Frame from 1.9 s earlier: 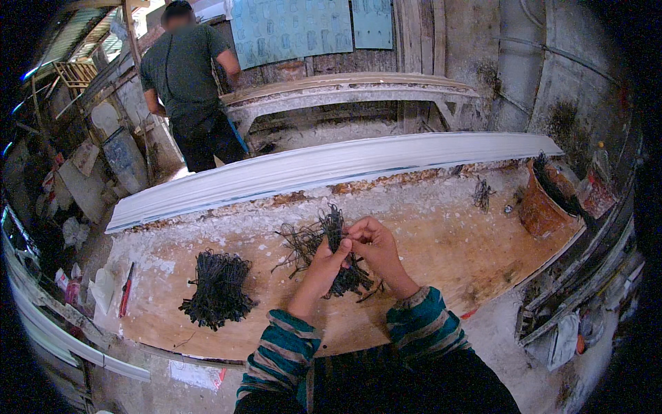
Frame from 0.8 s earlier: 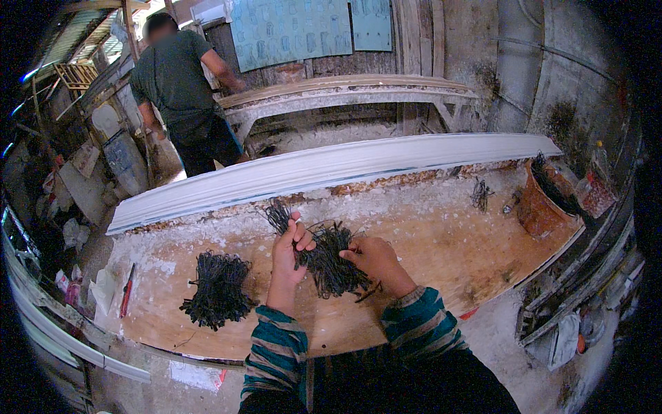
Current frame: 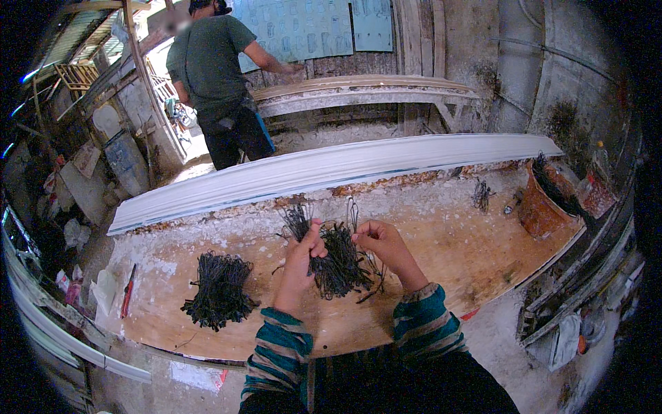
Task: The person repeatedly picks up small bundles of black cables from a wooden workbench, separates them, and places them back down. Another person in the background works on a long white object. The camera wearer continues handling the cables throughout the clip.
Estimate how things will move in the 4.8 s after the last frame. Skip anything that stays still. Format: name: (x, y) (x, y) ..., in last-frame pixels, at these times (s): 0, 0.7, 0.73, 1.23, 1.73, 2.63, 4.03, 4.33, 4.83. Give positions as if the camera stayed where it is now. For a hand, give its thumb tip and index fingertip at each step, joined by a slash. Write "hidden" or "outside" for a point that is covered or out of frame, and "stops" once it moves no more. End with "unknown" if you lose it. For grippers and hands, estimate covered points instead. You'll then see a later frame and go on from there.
bundle of black cord loops: (303, 232) (320, 236) (320, 237) (322, 233) (327, 235) (288, 238) (306, 236) stops
single black cord loop: (353, 220) (334, 232) (334, 233) (338, 229) hidden hidden hidden hidden hidden
single black cord loop: hidden hidden hidden hidden hidden hidden (350, 231) (337, 242) (345, 220)
left hand: (315, 226)/(321, 224) (337, 237)/(338, 244) (337, 239)/(338, 245) (341, 241)/(342, 236) (342, 241)/(345, 240) (274, 219)/(284, 227) (309, 224)/(319, 227) (311, 224)/(322, 226) (315, 225)/(325, 227)
right hand: (355, 238)/(356, 240) (342, 253)/(341, 252) (342, 254)/(341, 253) (348, 243)/(346, 239) (347, 242)/(348, 237) (343, 261)/(349, 252) (358, 242)/(357, 226) (348, 256)/(344, 242) (358, 231)/(359, 220)

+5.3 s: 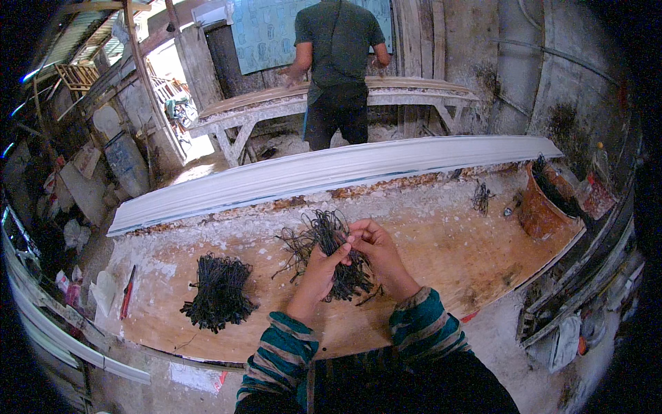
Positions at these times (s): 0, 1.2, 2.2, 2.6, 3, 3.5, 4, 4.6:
bundle of black cord loops: (328, 237) (317, 237) (325, 237) (330, 240) (328, 240) (317, 239) (324, 240) (312, 239)
single black cord loop: hidden (353, 217) (343, 225) (344, 226) (339, 235) (342, 218) hidden hidden
left hand: (348, 243)/(348, 239) (332, 236)/(332, 237) (338, 241)/(339, 233) (346, 253)/(343, 238) (343, 253)/(343, 240) (330, 242)/(332, 237) (337, 246)/(339, 234) (316, 230)/(323, 232)
right hand: (352, 237)/(352, 228) (361, 228)/(364, 221) (351, 236)/(353, 227) (349, 238)/(352, 229) (342, 247)/(343, 235) (352, 236)/(358, 226) (342, 245)/(345, 237) (339, 248)/(339, 243)

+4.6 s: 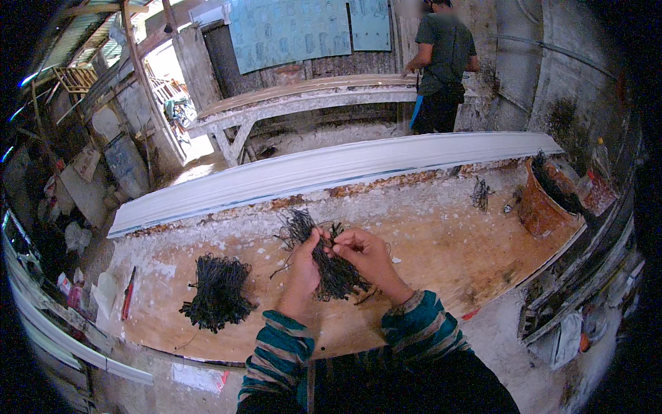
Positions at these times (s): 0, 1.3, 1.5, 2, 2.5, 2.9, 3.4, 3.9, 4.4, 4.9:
bundle of black cord loops: (309, 238) (293, 237) (307, 235) (304, 237) (278, 240) (283, 239) (313, 235) (289, 241) (273, 241) (288, 239)
left hand: (314, 229)/(321, 231) (293, 223)/(302, 225) (316, 229)/(320, 224) (308, 228)/(318, 232) (260, 222)/(273, 228) (269, 223)/(282, 228) (325, 232)/(332, 230) (276, 222)/(289, 233) (259, 222)/(269, 232) (278, 222)/(288, 226)
right hand: (337, 247)/(336, 242) (347, 242)/(351, 225) (345, 242)/(349, 225) (340, 246)/(342, 233) (341, 269)/(343, 258) (346, 245)/(350, 238) (339, 249)/(339, 241) (341, 245)/(342, 244) (344, 275)/(352, 270) (347, 245)/(351, 244)

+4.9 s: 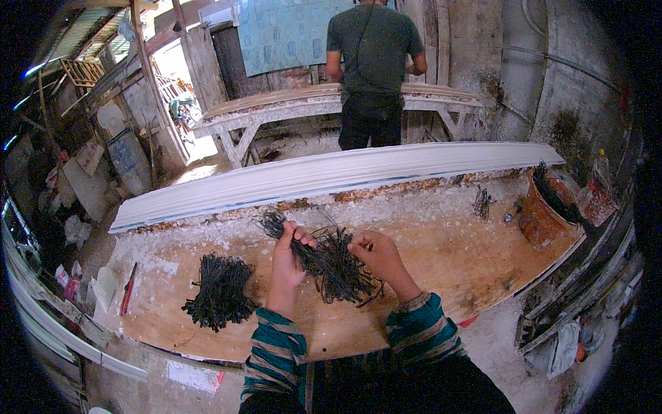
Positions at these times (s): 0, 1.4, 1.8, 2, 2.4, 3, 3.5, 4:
bundle of black cord loops: (293, 241) (286, 241) (288, 240) (293, 242) (312, 237) (317, 237) (296, 240) (278, 243)
single black cord loop: hidden (361, 257) (361, 245) (355, 228) (333, 236) hidden hidden hidden
left hand: (284, 224)/(294, 228) (279, 225)/(285, 220) (280, 224)/(288, 221) (288, 225)/(296, 223) (317, 231)/(326, 231) (326, 234)/(330, 231) (294, 226)/(299, 221) (266, 223)/(274, 222)
right hand: (351, 248)/(354, 248) (361, 263)/(363, 253) (363, 254)/(365, 243) (367, 242)/(369, 231) (346, 247)/(347, 237) (340, 257)/(337, 251) (347, 249)/(348, 244) (338, 286)/(341, 272)

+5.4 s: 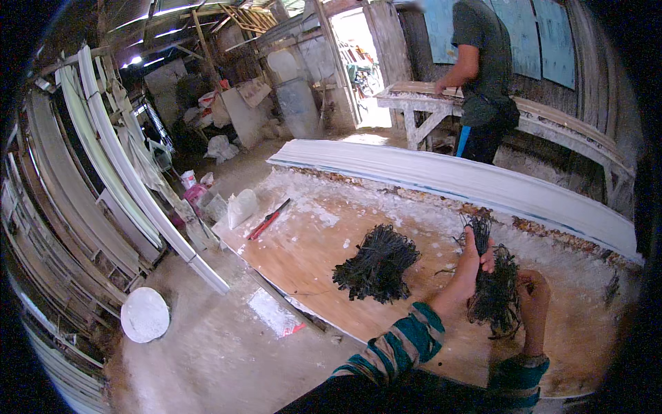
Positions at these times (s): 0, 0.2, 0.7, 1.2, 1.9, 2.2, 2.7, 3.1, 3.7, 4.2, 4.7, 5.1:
bundle of black cord loops: (481, 240) (480, 241) (480, 244) (487, 250) (496, 262) (495, 259) (495, 258) (497, 252) (479, 244) (468, 251) (485, 262) (470, 272)
single black cord loop: hidden hidden hidden (532, 261) (503, 276) hidden hidden hidden hidden hidden hidden hidden
left hand: (466, 227)/(492, 245) (467, 229)/(491, 247) (467, 230)/(492, 246) (480, 237)/(501, 254) (488, 251)/(508, 263) (483, 247)/(507, 256) (501, 253)/(509, 263) (503, 250)/(512, 256) (482, 234)/(494, 238) (477, 239)/(485, 246) (495, 259)/(490, 275) (482, 269)/(472, 281)
right hand: (521, 282)/(522, 276) (518, 285)/(519, 279) (511, 299)/(511, 290) (530, 277)/(533, 277) (503, 294)/(503, 286) (504, 290)/(505, 282) (501, 293)/(502, 283) (507, 291)/(508, 288) (492, 306)/(501, 295) (504, 283)/(509, 281) (498, 278)/(493, 277) (488, 280)/(488, 279)

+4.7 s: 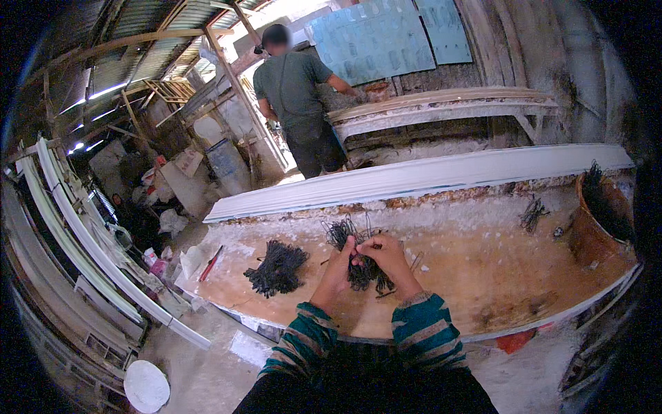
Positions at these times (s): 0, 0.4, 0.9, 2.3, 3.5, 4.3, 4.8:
bundle of black cord loops: (344, 241) (336, 252) (333, 260) (299, 268) hidden hidden hidden
left hand: (350, 236)/(357, 250) (345, 247)/(344, 258) (342, 253)/(348, 260) (306, 256)/(310, 262) (214, 256)/(221, 258) (170, 297)/(176, 299) (56, 341)/(56, 342)
right hand: (359, 249)/(360, 251) (357, 254)/(362, 254) (365, 254)/(369, 257) (314, 268)/(331, 256) (338, 365)/(348, 365) (108, 351)/(103, 338) unknown

